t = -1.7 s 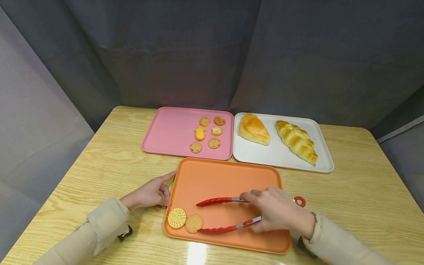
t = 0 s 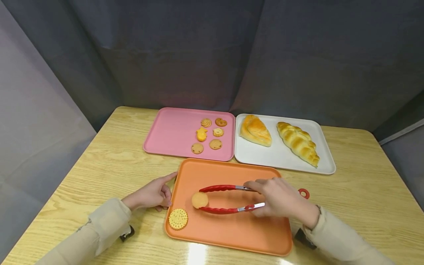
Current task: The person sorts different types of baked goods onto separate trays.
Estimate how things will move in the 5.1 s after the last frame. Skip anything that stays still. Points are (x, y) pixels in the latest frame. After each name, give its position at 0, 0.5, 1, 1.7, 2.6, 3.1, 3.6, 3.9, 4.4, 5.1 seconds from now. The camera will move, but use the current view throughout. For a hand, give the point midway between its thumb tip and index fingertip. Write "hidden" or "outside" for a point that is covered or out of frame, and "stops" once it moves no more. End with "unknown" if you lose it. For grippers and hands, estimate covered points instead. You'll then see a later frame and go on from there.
red-tipped metal tongs: (248, 199) (247, 186) (244, 174) (236, 156) (220, 145) (217, 146) (216, 145) (217, 145) (226, 153) (239, 164)
plain round brown cookie: (200, 200) (200, 185) (197, 171) (191, 150) (182, 143) (182, 144) stops
right hand: (253, 198) (252, 187) (247, 175) (240, 156) (224, 147) (220, 147) (219, 146) (222, 147) (230, 154) (243, 164)

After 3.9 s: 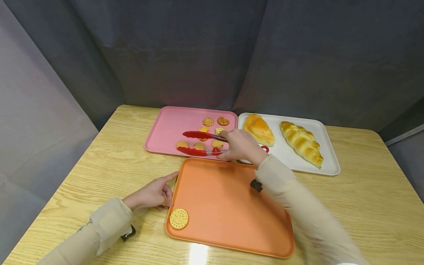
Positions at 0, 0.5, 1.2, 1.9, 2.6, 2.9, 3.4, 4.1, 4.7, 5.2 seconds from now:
red-tipped metal tongs: (219, 145) (228, 153) (241, 164) (249, 176) (247, 197) (242, 202) (235, 204) (227, 209) (221, 209) (228, 204)
right hand: (223, 147) (232, 155) (245, 164) (253, 177) (250, 197) (247, 202) (241, 203) (233, 208) (227, 209) (233, 205)

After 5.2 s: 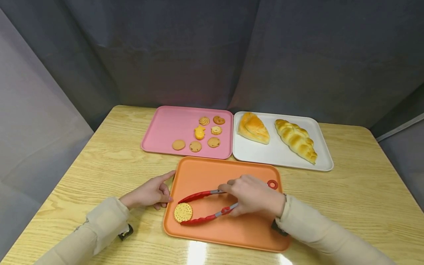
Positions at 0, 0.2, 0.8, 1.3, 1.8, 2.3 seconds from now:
red-tipped metal tongs: (225, 201) (229, 197) (235, 183) (236, 170) (234, 154) hidden
round yellow dotted cracker: (183, 213) (187, 208) (194, 188) (197, 173) (195, 156) hidden
right hand: (230, 202) (233, 199) (240, 186) (239, 172) (237, 156) unknown

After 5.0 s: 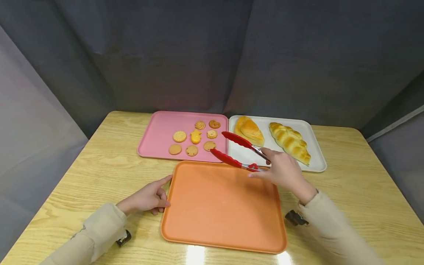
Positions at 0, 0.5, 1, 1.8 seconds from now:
red-tipped metal tongs: (256, 158) (290, 174) (317, 192) hidden
right hand: (259, 164) (290, 178) (316, 193) unknown

